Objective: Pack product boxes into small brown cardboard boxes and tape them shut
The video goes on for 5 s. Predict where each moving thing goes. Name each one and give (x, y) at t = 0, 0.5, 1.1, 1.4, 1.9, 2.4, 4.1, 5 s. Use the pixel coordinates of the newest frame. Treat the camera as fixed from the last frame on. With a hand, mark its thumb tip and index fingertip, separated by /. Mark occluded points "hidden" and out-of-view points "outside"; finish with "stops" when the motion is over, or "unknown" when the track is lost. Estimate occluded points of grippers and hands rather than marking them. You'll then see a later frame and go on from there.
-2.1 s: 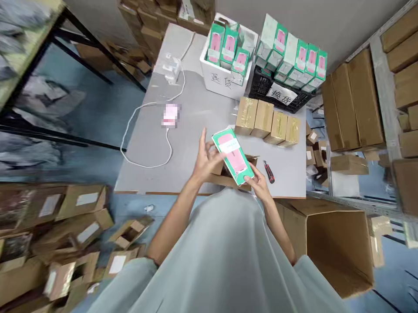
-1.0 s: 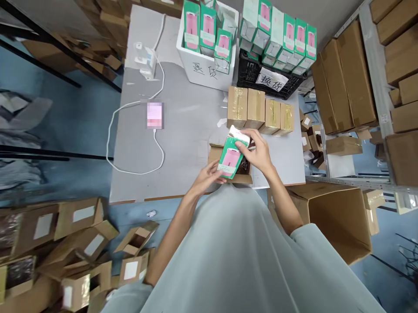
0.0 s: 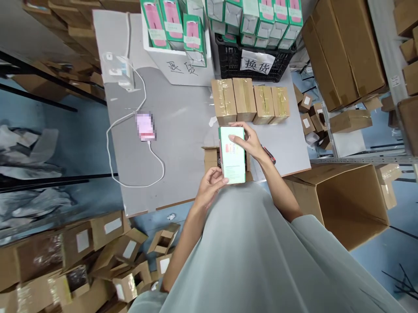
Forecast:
green and pink product box: (233, 155) (229, 152) (232, 158) (233, 158) (229, 154) (232, 161) (223, 171) (204, 112)
left hand: (228, 178)/(219, 174) (231, 174)/(219, 170) (230, 179)/(220, 167) (232, 180)/(223, 167) (235, 175)/(217, 164) (230, 181)/(224, 171) unknown
right hand: (228, 135)/(231, 128) (225, 137)/(232, 122) (228, 137)/(231, 127) (231, 138)/(233, 128) (222, 143)/(231, 125) (228, 146)/(231, 133) (221, 186)/(227, 171) (206, 107)/(213, 93)

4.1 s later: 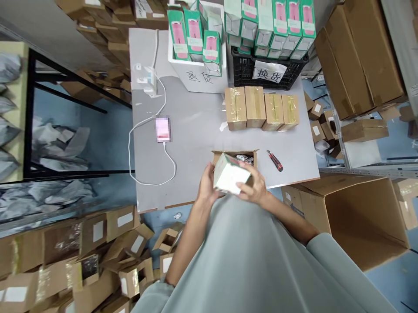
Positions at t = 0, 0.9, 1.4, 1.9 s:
green and pink product box: (231, 175) (217, 117) (183, 16) outside
right hand: (228, 189)/(235, 175) (219, 113)/(227, 99) (187, 44)/(194, 36) unknown

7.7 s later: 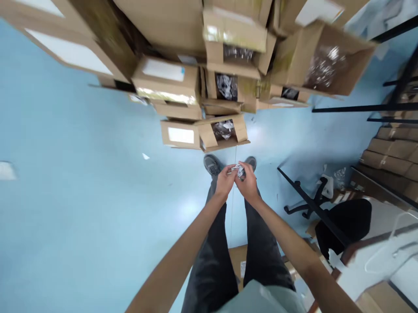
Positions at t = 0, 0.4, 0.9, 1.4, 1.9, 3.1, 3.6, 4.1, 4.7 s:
right hand: (234, 173)/(235, 161) (236, 198)/(239, 181) outside outside outside outside outside outside outside/(333, 307)

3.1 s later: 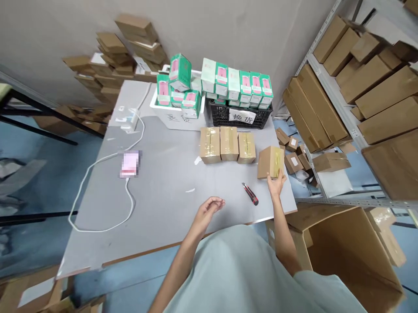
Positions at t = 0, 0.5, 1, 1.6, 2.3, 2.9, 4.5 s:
small taped brown box: (271, 163) (197, 210) (199, 208) (208, 205) (209, 204) (205, 201) (205, 203)
left hand: (222, 201)/(221, 202) (180, 207)/(183, 199) (186, 217)/(184, 206) (193, 210)/(192, 206) (193, 217)/(192, 214) (187, 210)/(188, 207) (184, 213)/(186, 210)
right hand: (267, 173)/(279, 168) (214, 224)/(210, 204) (214, 217)/(220, 195) (221, 199)/(224, 196) (223, 201)/(226, 202) (221, 200)/(224, 199) (222, 206)/(222, 204)

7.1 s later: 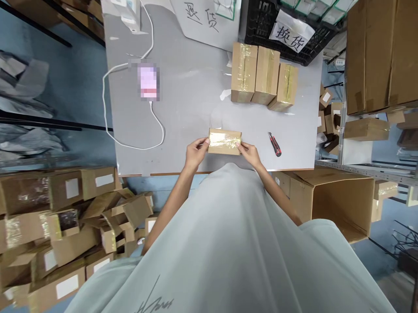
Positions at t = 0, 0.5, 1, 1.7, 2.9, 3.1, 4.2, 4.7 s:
small taped brown box: (225, 142) (244, 145) (227, 144) (240, 144) (238, 144) (247, 145) (250, 143) (250, 143)
small taped brown box: (285, 86) (285, 86) (285, 86) (285, 86) (285, 86) (285, 86) hidden (297, 87)
small taped brown box: (266, 75) (266, 75) (266, 75) (266, 75) (266, 75) (266, 75) (266, 75) (278, 78)
small taped brown box: (244, 72) (244, 72) (244, 72) (244, 72) (244, 72) (244, 72) (244, 72) (255, 74)
left hand: (210, 138)/(210, 140) (225, 139)/(226, 144) (210, 145)/(208, 143) (220, 142)/(218, 142) (220, 139)/(221, 145) (230, 138)/(230, 143) (231, 90)/(216, 84) (250, 88)/(242, 84)
right hand: (235, 144)/(233, 143) (263, 142)/(263, 137) (242, 143)/(242, 137) (261, 139)/(260, 140) (253, 144)/(252, 139) (266, 142)/(266, 139) unknown

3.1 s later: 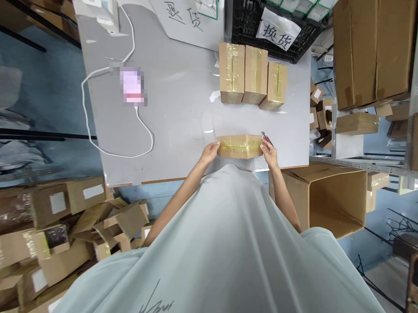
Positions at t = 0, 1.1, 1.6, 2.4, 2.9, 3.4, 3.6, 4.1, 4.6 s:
small taped brown box: (240, 146) (243, 144) (243, 144) (243, 144) (239, 145) (226, 149) stops
small taped brown box: (275, 85) hidden (287, 85) (291, 84) stops
small taped brown box: (255, 75) (255, 75) (267, 76) (274, 75) stops
small taped brown box: (232, 72) (232, 72) (243, 74) (251, 74) stops
red and black utility knife: (268, 141) (268, 141) (268, 141) (267, 141) (260, 147) (224, 147) (216, 150) (214, 150) (219, 152)
left hand: (222, 140)/(222, 145) (220, 90)/(204, 85) (239, 88)/(231, 84) (232, 145)/(216, 129) (227, 157)/(226, 135) (216, 164)/(214, 137) stops

